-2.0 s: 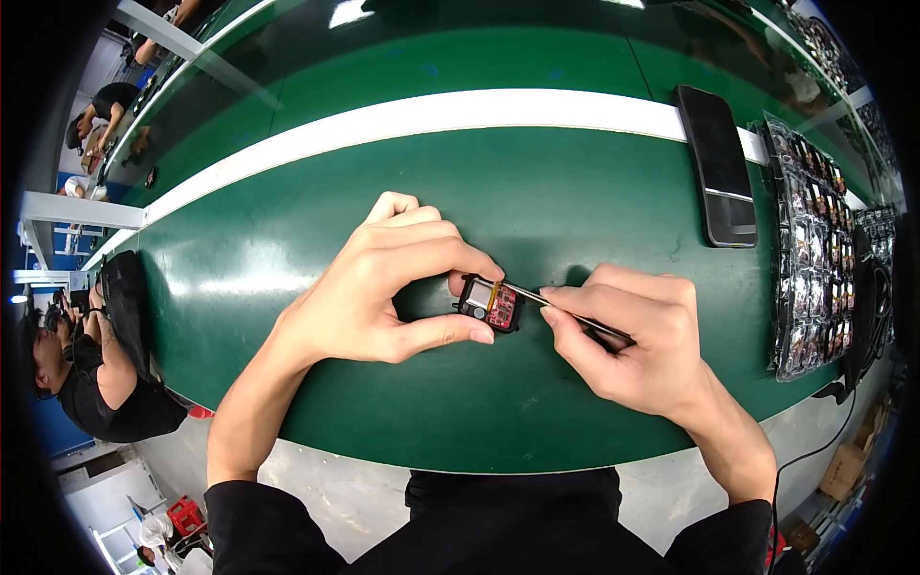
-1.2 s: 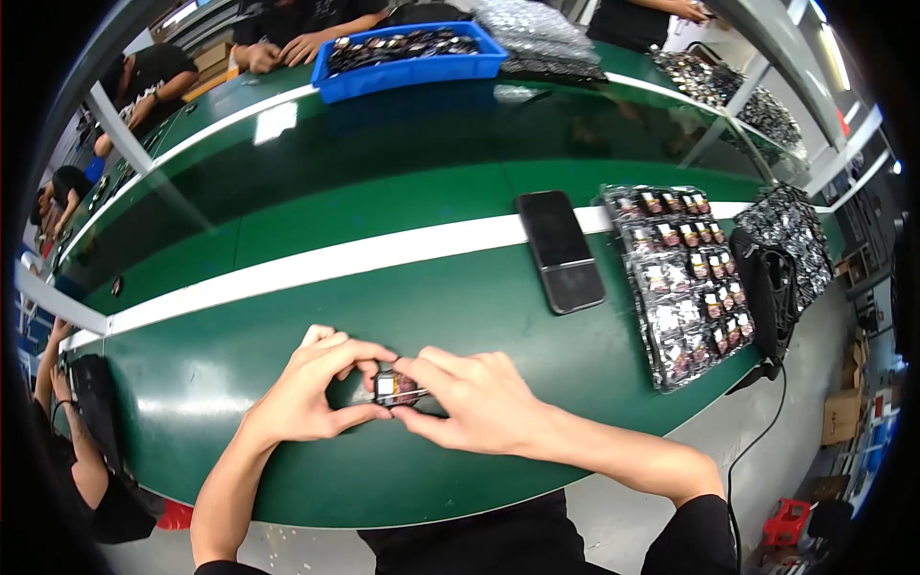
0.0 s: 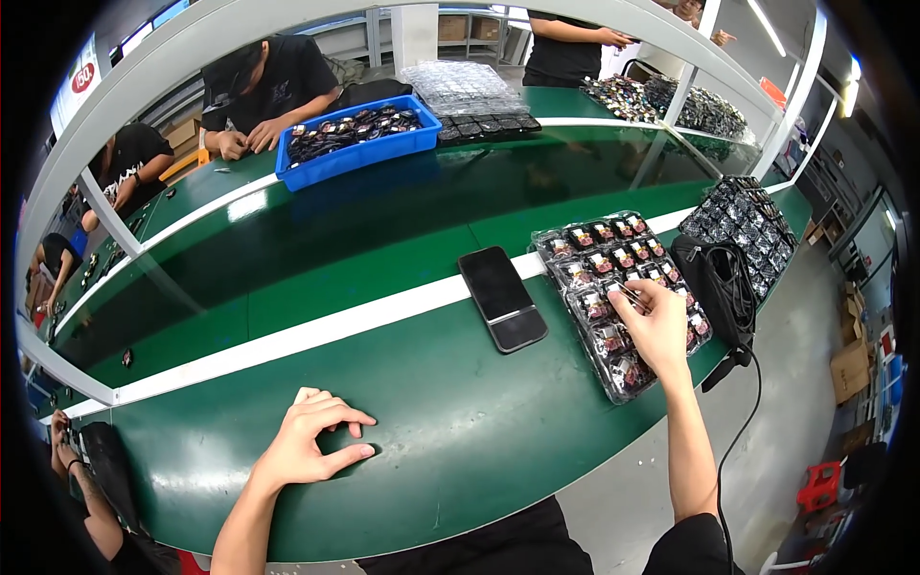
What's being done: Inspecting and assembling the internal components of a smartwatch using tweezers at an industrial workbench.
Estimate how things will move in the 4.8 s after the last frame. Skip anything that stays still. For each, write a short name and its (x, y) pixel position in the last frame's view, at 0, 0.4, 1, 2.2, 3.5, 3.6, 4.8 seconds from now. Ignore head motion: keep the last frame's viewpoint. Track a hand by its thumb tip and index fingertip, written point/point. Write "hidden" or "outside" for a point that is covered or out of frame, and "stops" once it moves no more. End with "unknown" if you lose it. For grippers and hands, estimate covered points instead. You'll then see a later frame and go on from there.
metal tweezers: (632, 296) (632, 301) (487, 389) (433, 376) (413, 412) (414, 413) (400, 413)
open black smartwatch case: (126, 356) (126, 356) (126, 356) (292, 379) (355, 417) stops
left hand: (371, 453)/(369, 429) (375, 453)/(373, 429) (382, 437)/(378, 418) (320, 391)/(313, 344) (379, 446)/(369, 405) stops
right hand: (613, 295)/(628, 288) (610, 297)/(628, 294) (471, 395)/(477, 372) (416, 391)/(425, 376) (409, 416)/(403, 410) (408, 416)/(402, 410) (405, 416)/(392, 406)

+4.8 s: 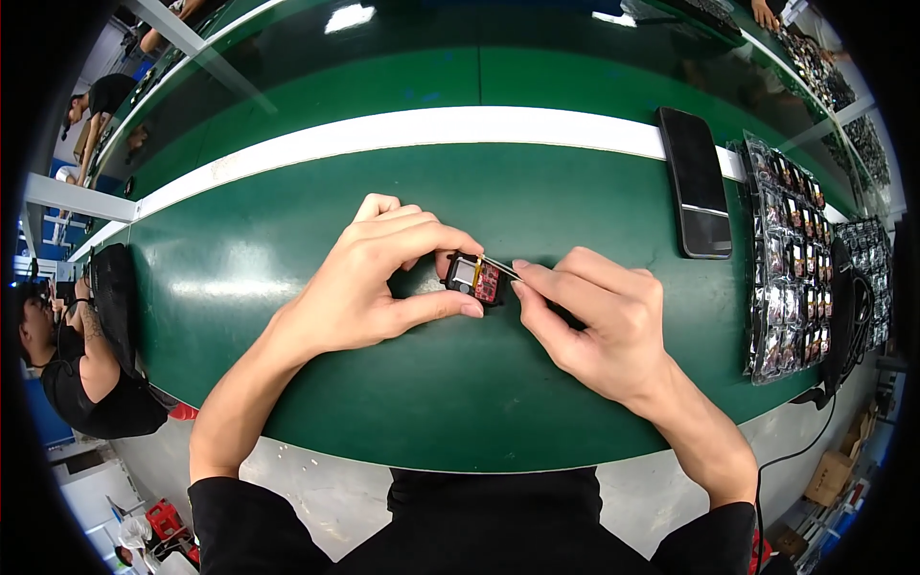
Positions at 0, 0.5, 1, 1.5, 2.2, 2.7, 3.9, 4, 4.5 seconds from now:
metal tweezers: (526, 282) (543, 296) (543, 302) (542, 301) (548, 274) (511, 296) (804, 311) (799, 311) (788, 304)
open black smartwatch case: (474, 279) (467, 289) (468, 295) (469, 295) (471, 292) (476, 298) (793, 298) (788, 295) (799, 304)
left hand: (466, 319)/(471, 257) (454, 332)/(471, 266) (460, 333)/(470, 276) (459, 331)/(468, 277) (462, 327)/(479, 268) (443, 322)/(490, 256) (432, 327)/(462, 279) (432, 328)/(462, 278) (457, 309)/(477, 270)
right hand: (529, 289)/(521, 269) (533, 296)/(525, 282) (530, 302)/(519, 287) (530, 305)/(524, 294) (534, 281)/(534, 264) (487, 329)/(497, 272) (781, 307)/(800, 297) (779, 307)/(797, 299) (765, 287)/(769, 284)

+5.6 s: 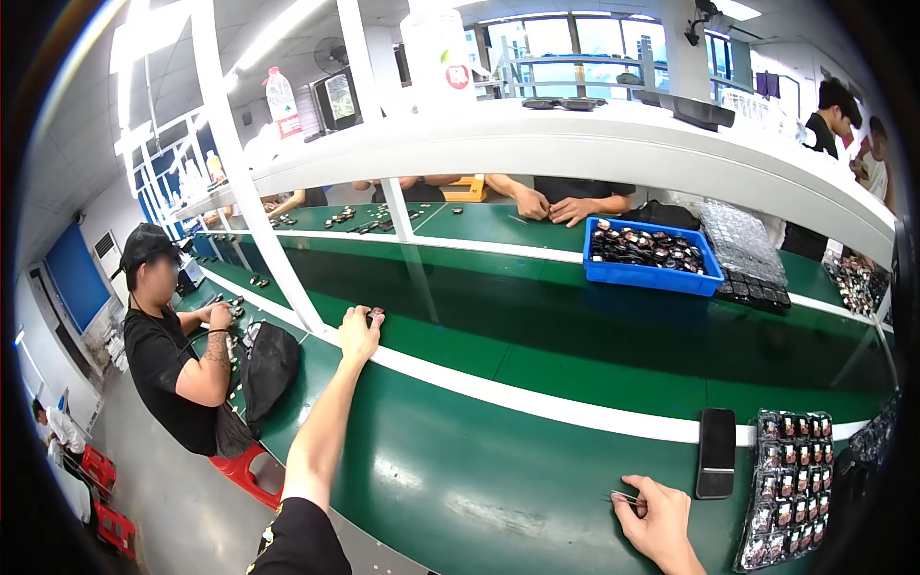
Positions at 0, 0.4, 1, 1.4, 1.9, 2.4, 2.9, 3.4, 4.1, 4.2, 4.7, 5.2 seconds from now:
metal tweezers: (630, 500) (623, 465) (607, 496) (602, 499) (602, 497) (602, 497) (600, 498) stops
open black smartwatch case: (374, 315) (579, 476) (584, 477) (583, 479) (582, 479) (582, 479) (584, 478) (579, 482) stops
left hand: (385, 317)/(371, 312) (560, 494)/(576, 468) (553, 505)/(575, 478) (551, 505)/(574, 478) unknown
right hand: (618, 498)/(629, 485) (622, 467)/(618, 474) (603, 495)/(605, 493) (598, 500)/(598, 498) (598, 498)/(598, 496) (598, 499)/(597, 496) (596, 502)/(600, 490) (597, 500)/(596, 492) (594, 503)/(592, 497) stops

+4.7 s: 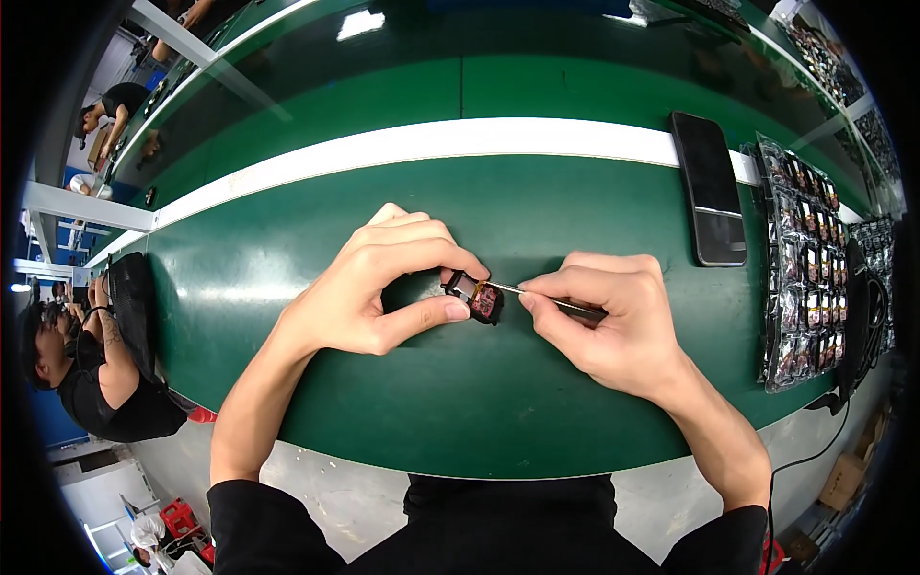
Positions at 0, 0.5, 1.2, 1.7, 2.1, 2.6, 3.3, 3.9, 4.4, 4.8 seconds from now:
metal tweezers: (545, 298) (541, 299) (541, 300) (542, 306) (549, 284) (548, 262) (534, 281) (607, 337) (759, 362) (815, 358)
open black smartwatch case: (474, 296) (473, 296) (472, 297) (472, 298) (476, 295) (478, 294) (492, 299) (569, 351) (741, 348) (810, 345)
open black smartwatch case: (149, 196) (149, 196) (149, 196) (149, 196) (149, 196) (149, 196) (149, 196) (149, 196) (191, 156) (210, 141)
right hand: (535, 301)/(533, 297) (534, 301)/(533, 299) (531, 301)/(527, 292) (531, 307)/(525, 299) (547, 287)/(542, 274) (546, 276)/(546, 262) (510, 323)/(519, 274) (571, 364)/(589, 320) (716, 368)/(753, 331) (790, 348)/(813, 341)

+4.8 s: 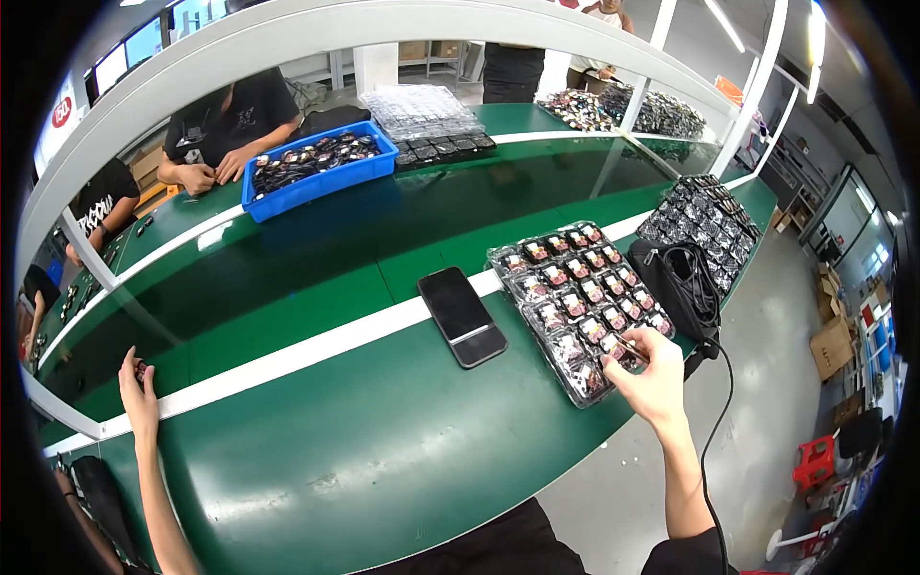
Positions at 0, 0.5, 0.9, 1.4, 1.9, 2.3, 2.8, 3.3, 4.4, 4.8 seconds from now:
metal tweezers: (634, 351) (632, 355) (403, 411) (371, 424) (366, 428) (362, 430) (365, 432) (369, 437) stops
open black smartwatch case: (141, 369) (315, 436) (316, 437) (306, 440) (308, 439) (307, 437) (312, 443) (312, 448) stops
left hand: (143, 373)/(131, 351) (338, 451)/(326, 404) (339, 455)/(323, 415) (339, 458)/(331, 421) (335, 461)/(329, 420) (336, 461)/(325, 422) (331, 470)/(327, 431) (332, 472)/(327, 437) stops
right hand: (604, 363)/(625, 342) (603, 357)/(616, 349) (405, 417)/(390, 399) (365, 427)/(358, 420) (360, 432)/(353, 425) (362, 433)/(353, 422) (361, 435)/(351, 427) (364, 441)/(357, 436) stops

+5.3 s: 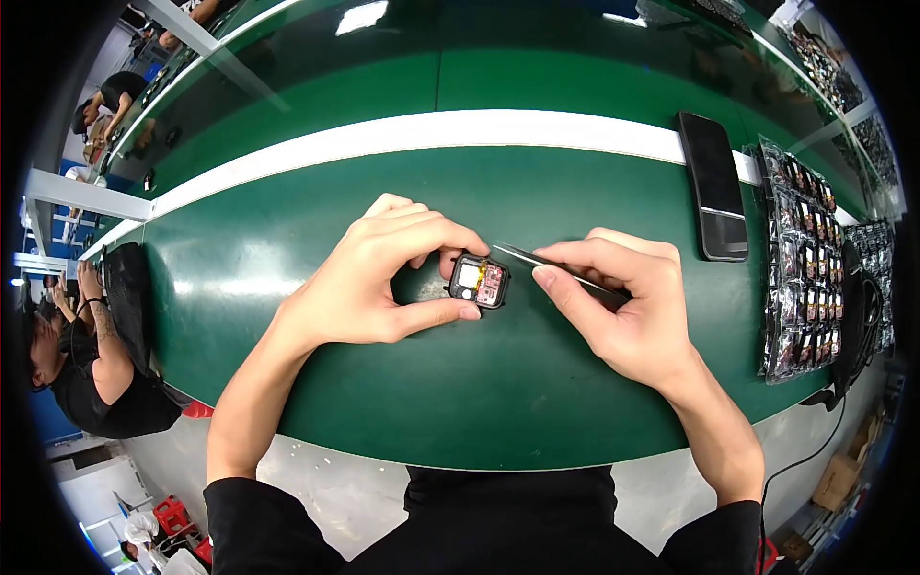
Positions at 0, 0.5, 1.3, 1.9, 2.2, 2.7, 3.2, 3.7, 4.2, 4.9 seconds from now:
metal tweezers: (558, 270) (527, 285) (776, 169) (784, 180) (576, 282) (566, 298) (571, 300) (566, 289) (558, 286) (551, 244)
open black smartwatch case: (479, 282) (486, 281) (760, 157) (784, 165) stops
open black smartwatch case: (172, 138) (172, 138) (172, 138) (172, 138) (172, 138) (172, 138) (206, 117) (216, 109) (468, 267) (494, 284)
left hand: (466, 316)/(482, 256) (464, 325)/(496, 235) (456, 308)/(473, 264) (464, 299)/(477, 265) (480, 268)/(485, 243) (260, 103)/(236, 90) (221, 111)/(200, 119) (238, 112)/(226, 106) (471, 258)/(451, 236) (486, 311)/(503, 245)
right hand: (548, 278)/(544, 267) (502, 314)/(510, 252) (749, 170)/(772, 165) (762, 165)/(772, 173) (566, 289)/(573, 240) (551, 297)/(554, 264) (554, 293)/(554, 257) (554, 293)/(549, 253) (548, 293)/(545, 258) (552, 260)/(545, 246)

